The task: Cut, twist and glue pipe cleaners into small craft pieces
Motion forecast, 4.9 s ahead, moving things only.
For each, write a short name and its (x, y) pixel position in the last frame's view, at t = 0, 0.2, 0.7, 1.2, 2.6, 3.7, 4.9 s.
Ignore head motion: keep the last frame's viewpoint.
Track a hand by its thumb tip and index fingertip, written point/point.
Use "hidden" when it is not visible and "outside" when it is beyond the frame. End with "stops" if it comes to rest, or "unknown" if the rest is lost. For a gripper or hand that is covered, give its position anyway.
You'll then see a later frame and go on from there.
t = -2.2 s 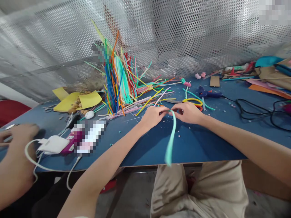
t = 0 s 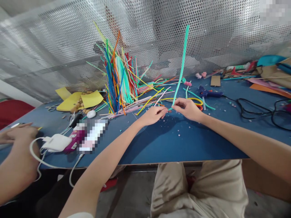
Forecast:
mint green pipe cleaner: (182, 68) (156, 79) (205, 126) (221, 116) (178, 83) (190, 79) (190, 86)
left hand: (168, 110)/(166, 118) (169, 111)/(169, 116) (168, 111)/(167, 114) (167, 110)/(167, 112) (166, 111)/(168, 109) (167, 111)/(168, 110) (138, 139)/(141, 134)

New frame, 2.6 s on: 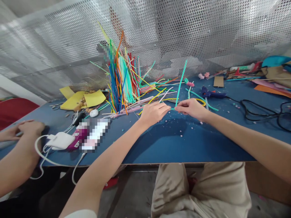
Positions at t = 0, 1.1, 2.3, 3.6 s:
mint green pipe cleaner: (181, 84) (194, 80) (193, 86) (183, 83)
thin metal wire: hidden hidden (162, 108) (156, 126)
left hand: (169, 111)/(170, 109) (170, 111)/(170, 110) (140, 138)/(143, 134) (137, 137)/(138, 134)
right hand: (174, 110)/(178, 113) (176, 110)/(178, 112) (178, 106)/(182, 108) (176, 120)/(180, 120)

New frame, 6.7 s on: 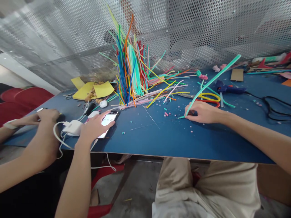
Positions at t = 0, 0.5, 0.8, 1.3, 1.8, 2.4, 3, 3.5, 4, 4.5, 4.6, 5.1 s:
mint green pipe cleaner: (209, 83) (209, 83) (209, 82) (220, 76) (223, 68) (228, 75) (235, 112) (201, 74) (191, 91) (207, 82) (205, 85) (196, 91)
right hand: (187, 117)/(188, 118) (187, 117)/(188, 118) (187, 117)/(188, 118) (186, 111)/(185, 112) (187, 105)/(188, 106) (187, 105)/(189, 107) (187, 107)/(185, 107) (186, 106)/(188, 109) (185, 109)/(190, 111) (185, 110)/(189, 112) (185, 108)/(187, 112) (184, 108)/(187, 111)

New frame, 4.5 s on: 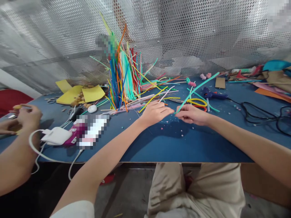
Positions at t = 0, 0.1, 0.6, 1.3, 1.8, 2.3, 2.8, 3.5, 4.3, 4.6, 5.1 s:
mint green pipe cleaner: (195, 90) (193, 92) (185, 97) (223, 100) (227, 129) (212, 104) (231, 107) (174, 102) (233, 61) (205, 70) (181, 98)
left hand: (169, 112)/(172, 112) (169, 112)/(172, 111) (169, 111)/(173, 110) (172, 106)/(173, 111) (174, 104)/(168, 117) (172, 112)/(168, 115) (174, 108)/(165, 114) (175, 117)/(168, 118) (172, 101)/(171, 114) (173, 106)/(172, 115) (173, 121)/(169, 118)
right hand: (176, 115)/(180, 117) (175, 113)/(178, 117) (175, 113)/(178, 116) (181, 107)/(178, 107) (180, 111)/(176, 108) (178, 112)/(176, 112) (177, 112)/(175, 110) (176, 113)/(182, 117) (180, 107)/(179, 107) (179, 108)/(179, 109) (180, 118)/(183, 119)

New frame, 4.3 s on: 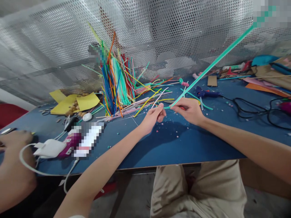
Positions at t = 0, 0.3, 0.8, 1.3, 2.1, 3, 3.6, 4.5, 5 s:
mint green pipe cleaner: (216, 62) (191, 72) (173, 100) (181, 100) (192, 89) (212, 74) (195, 88) (209, 84) (208, 138)
thin metal wire: hidden hidden (143, 136) hidden hidden (159, 94) hidden hidden hidden
left hand: (163, 104)/(165, 117) (165, 109)/(166, 117) (167, 124)/(163, 121) (170, 125)/(168, 124) (165, 114)/(164, 113) (134, 92)/(135, 94) (161, 108)/(161, 102) (164, 108)/(165, 108) (165, 109)/(164, 108)
right hand: (172, 109)/(171, 110) (171, 110)/(171, 111) (173, 120)/(176, 121) (176, 123)/(177, 123) (175, 113)/(176, 113) (183, 97)/(186, 98) (174, 106)/(176, 108) (174, 107)/(177, 108) (175, 112)/(174, 112)

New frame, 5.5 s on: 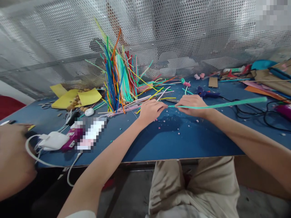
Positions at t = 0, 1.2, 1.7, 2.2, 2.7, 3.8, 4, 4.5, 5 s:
mint green pipe cleaner: (217, 106) (233, 90) (233, 92) (227, 106) (200, 135) (194, 80) (196, 80) (178, 94) (178, 89)
left hand: (166, 108)/(166, 108) (133, 90)/(132, 91) (148, 95)/(145, 86) (167, 107)/(169, 103) (168, 108)/(167, 107) (167, 110)/(169, 110) (167, 111)/(170, 111) (166, 109)/(171, 109) (165, 110)/(171, 109)
right hand: (179, 109)/(176, 109) (190, 91)/(190, 91) (186, 93)/(186, 94) (176, 107)/(174, 106) (173, 109)/(172, 108) (174, 112)/(175, 113) (175, 113)/(176, 114) stops

